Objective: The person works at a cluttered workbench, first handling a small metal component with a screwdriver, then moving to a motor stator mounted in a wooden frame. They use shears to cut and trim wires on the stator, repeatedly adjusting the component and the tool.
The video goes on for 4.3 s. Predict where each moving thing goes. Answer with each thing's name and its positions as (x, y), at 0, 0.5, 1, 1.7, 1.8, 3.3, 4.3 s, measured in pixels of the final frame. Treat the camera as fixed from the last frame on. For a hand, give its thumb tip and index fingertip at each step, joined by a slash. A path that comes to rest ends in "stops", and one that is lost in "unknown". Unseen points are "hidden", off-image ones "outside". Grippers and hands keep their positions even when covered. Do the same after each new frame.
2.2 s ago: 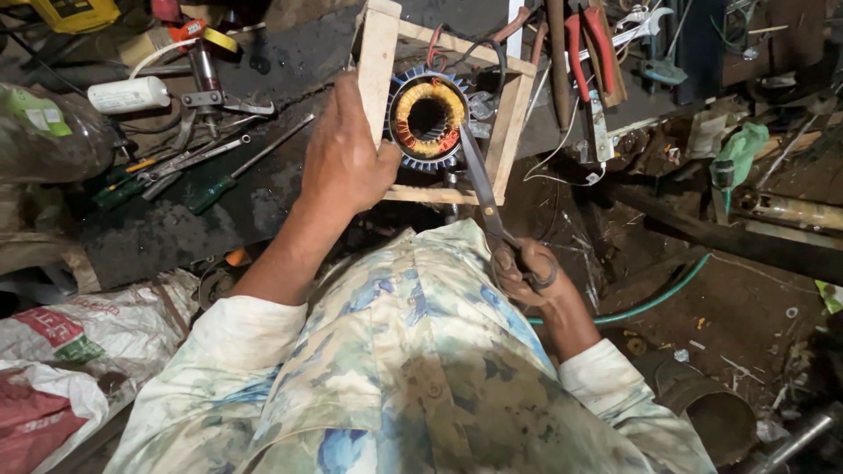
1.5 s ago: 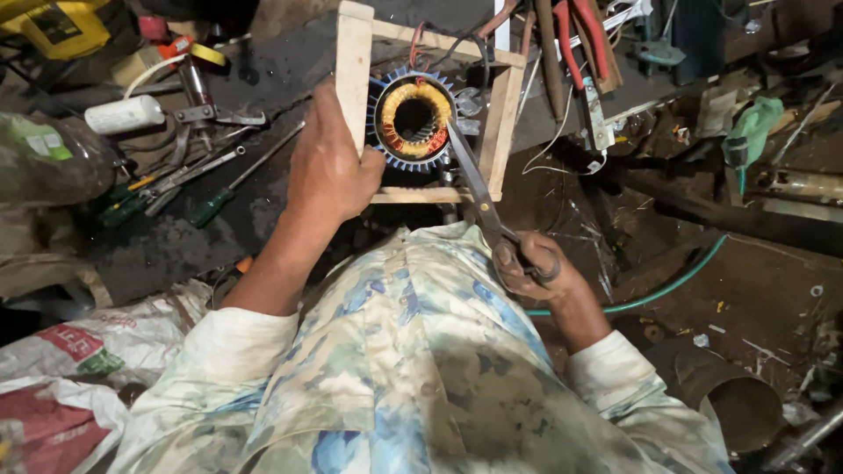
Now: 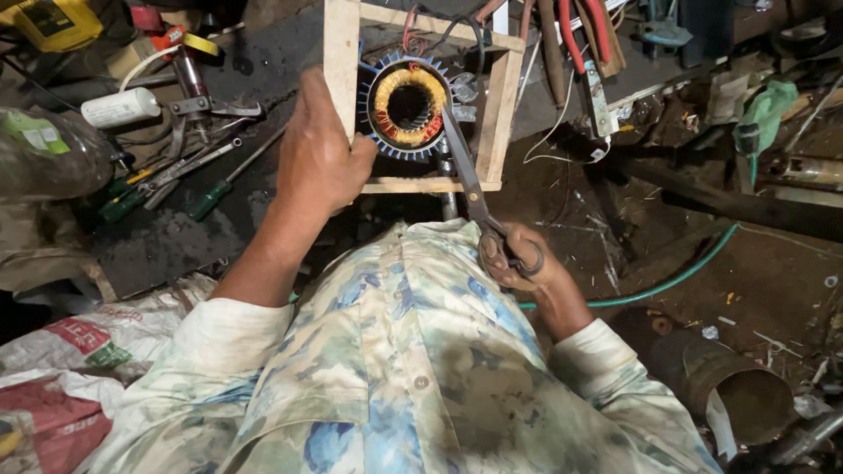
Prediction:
large metal shears: (474, 198) (475, 196) (467, 195) (479, 190) (477, 191) (456, 189) (494, 175)
blue motor stator mounted in a wooden frame: (410, 107) (409, 108) (407, 106) (403, 107) (399, 111) stops
left hand: (359, 135)/(328, 80) (355, 136)/(326, 82) (355, 135)/(324, 80) (352, 137)/(322, 79) (349, 139)/(317, 82) (337, 143)/(304, 83) (414, 153)/(404, 114)
right hand: (525, 233)/(498, 259) (523, 231)/(500, 257) (490, 232)/(479, 245) (528, 221)/(508, 244) (523, 218)/(504, 243) (488, 226)/(480, 242) (508, 227)/(517, 229)

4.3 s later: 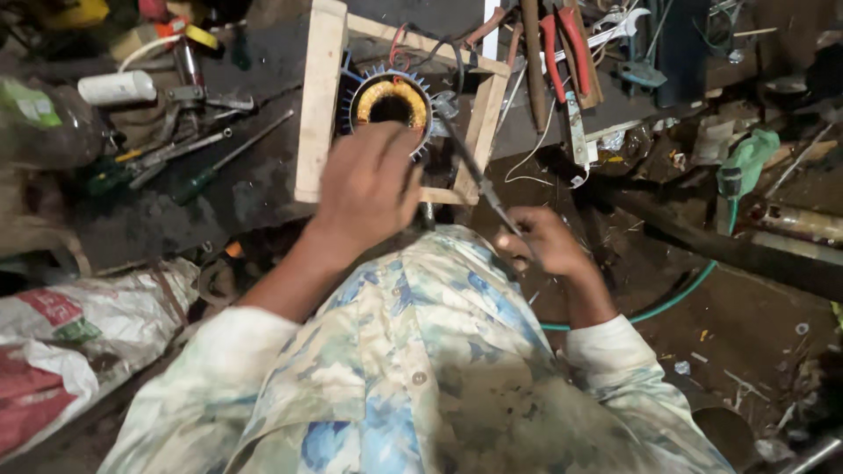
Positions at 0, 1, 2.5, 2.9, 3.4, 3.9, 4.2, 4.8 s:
large metal shears: (486, 190) (492, 195) (486, 183) (485, 176) (475, 179) (486, 176) (489, 174) (486, 168)
left hand: (409, 160)/(402, 122) (402, 126)/(401, 127) (411, 122)/(411, 123) (409, 118)/(409, 120) (406, 116)/(405, 117) stops
right hand: (495, 241)/(504, 244) (529, 240)/(523, 252) (529, 214)/(522, 240) (517, 211)/(511, 225) (485, 223)/(492, 225) (521, 210)/(514, 227) (528, 198)/(523, 224) (533, 186)/(522, 213)

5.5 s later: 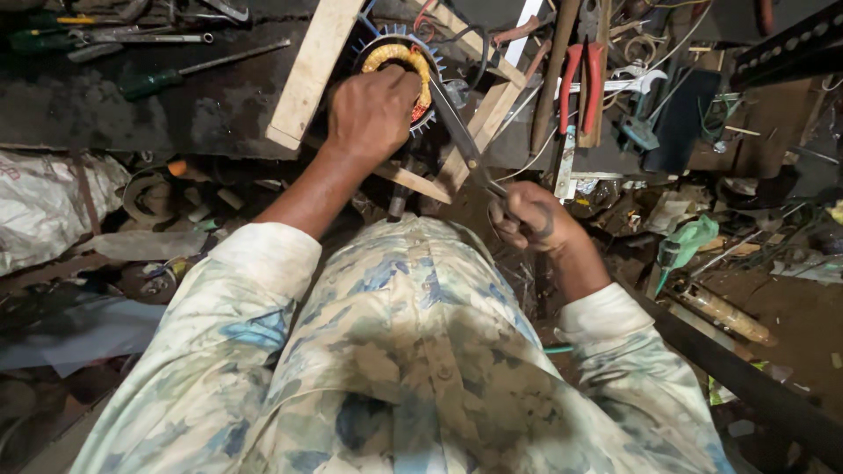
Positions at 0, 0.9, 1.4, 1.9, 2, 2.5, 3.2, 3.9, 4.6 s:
large metal shears: (476, 166) (456, 162) (489, 169) (500, 170) (500, 168) (497, 168) (501, 161) (500, 160) (511, 154)
left hand: (408, 92)/(404, 98) (404, 90)/(404, 90) (428, 81)/(400, 83) (397, 83)/(394, 83) (399, 86)/(397, 82) (399, 90)/(424, 70) (398, 102)/(405, 89) (420, 88)/(409, 75) (411, 98)/(401, 94)
right hand: (516, 199)/(501, 224) (461, 197)/(463, 202) (487, 220)/(493, 228) (496, 220)/(502, 226) (495, 219)/(502, 226) (495, 219)/(502, 225) (497, 211)/(504, 213) (501, 207)/(507, 210) (499, 194)/(510, 195)

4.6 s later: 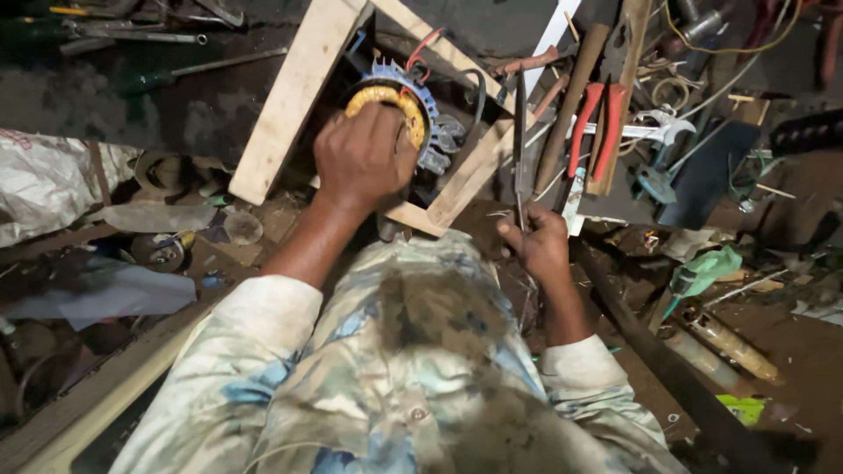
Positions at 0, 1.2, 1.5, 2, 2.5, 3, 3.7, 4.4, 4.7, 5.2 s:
large metal shears: (519, 178) (541, 118) stops
blue motor stator mounted in a wooden frame: (390, 122) (373, 127) (365, 131) (364, 128) (365, 130) (385, 112) (387, 111) (386, 126) (384, 126) (377, 89)
left hand: (406, 130)/(395, 124) (394, 159)/(376, 156) (387, 160)/(370, 154) (380, 160)/(363, 154) (386, 157)/(370, 154) (362, 118)/(304, 39) (380, 125)/(338, 30) (339, 89)/outside (329, 89)/outside (322, 103)/(297, 24)
right hand: (499, 223)/(512, 224) (412, 119)/(414, 108) (422, 118)/(414, 109) (415, 138)/(424, 114) (445, 136)/(449, 148) (419, 74)/(409, 61) (429, 76)/(423, 61) (551, 171)/(567, 160) (552, 205)/(571, 193) (579, 173)/(590, 177)

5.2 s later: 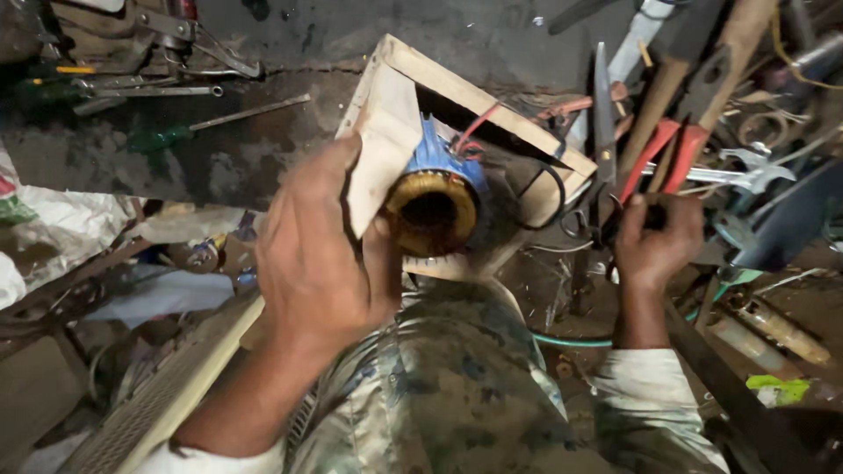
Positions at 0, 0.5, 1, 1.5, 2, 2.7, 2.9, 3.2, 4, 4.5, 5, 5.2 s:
large metal shears: (606, 155) (606, 155) (606, 155) (606, 155) (606, 155) (606, 155) (606, 155) (604, 152) (580, 297) (501, 299) (516, 284) (518, 279)
blue motor stator mounted in a wooden frame: (432, 200) (438, 189) (431, 193) (431, 191) (447, 218) (428, 174) (427, 169) (435, 161) (446, 164) (445, 169) (443, 166) (443, 161)
left hand: (368, 214)/(339, 143) (363, 236)/(322, 167) (340, 252)/(275, 192) (338, 255)/(278, 196) (413, 246)/(404, 216) (440, 211)/(447, 176) (443, 210)/(446, 174) (449, 214)/(450, 173) (458, 224)/(467, 172) (465, 228)/(472, 177) (460, 223)/(473, 177) (455, 219)/(469, 175)
right hand: (637, 198)/(650, 203) (633, 203)/(643, 210) (627, 218)/(629, 219) (622, 212)/(630, 219) (623, 185)/(635, 187) (653, 246)/(674, 240) (613, 212)/(648, 200) (599, 172)/(616, 161) (559, 318)/(568, 298) (551, 342)/(529, 316) (585, 310)/(547, 305) (598, 299)/(553, 302)

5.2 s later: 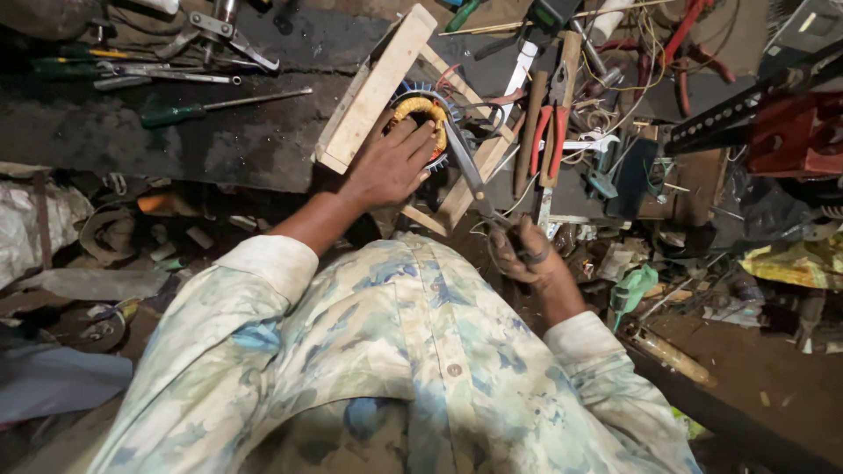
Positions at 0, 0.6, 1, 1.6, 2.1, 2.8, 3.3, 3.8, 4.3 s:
large metal shears: (479, 196) (468, 199) (461, 199) (462, 196) (466, 197) (513, 180) (486, 207) (480, 198) (486, 204)
left hand: (426, 176)/(437, 136) (417, 179)/(430, 142) (420, 176)/(430, 139) (426, 173)/(436, 131) (425, 173)/(435, 133) (429, 170)/(436, 127) (428, 149)/(433, 120) (441, 125)/(428, 112) (433, 116)/(425, 106)
right hand: (532, 217)/(501, 241) (508, 231)/(483, 249) (481, 240)/(462, 247) (493, 223)/(473, 244) (485, 219)/(469, 237) (489, 215)/(492, 215) (473, 242)/(478, 247) (493, 236)/(480, 242) (496, 245)/(481, 251)

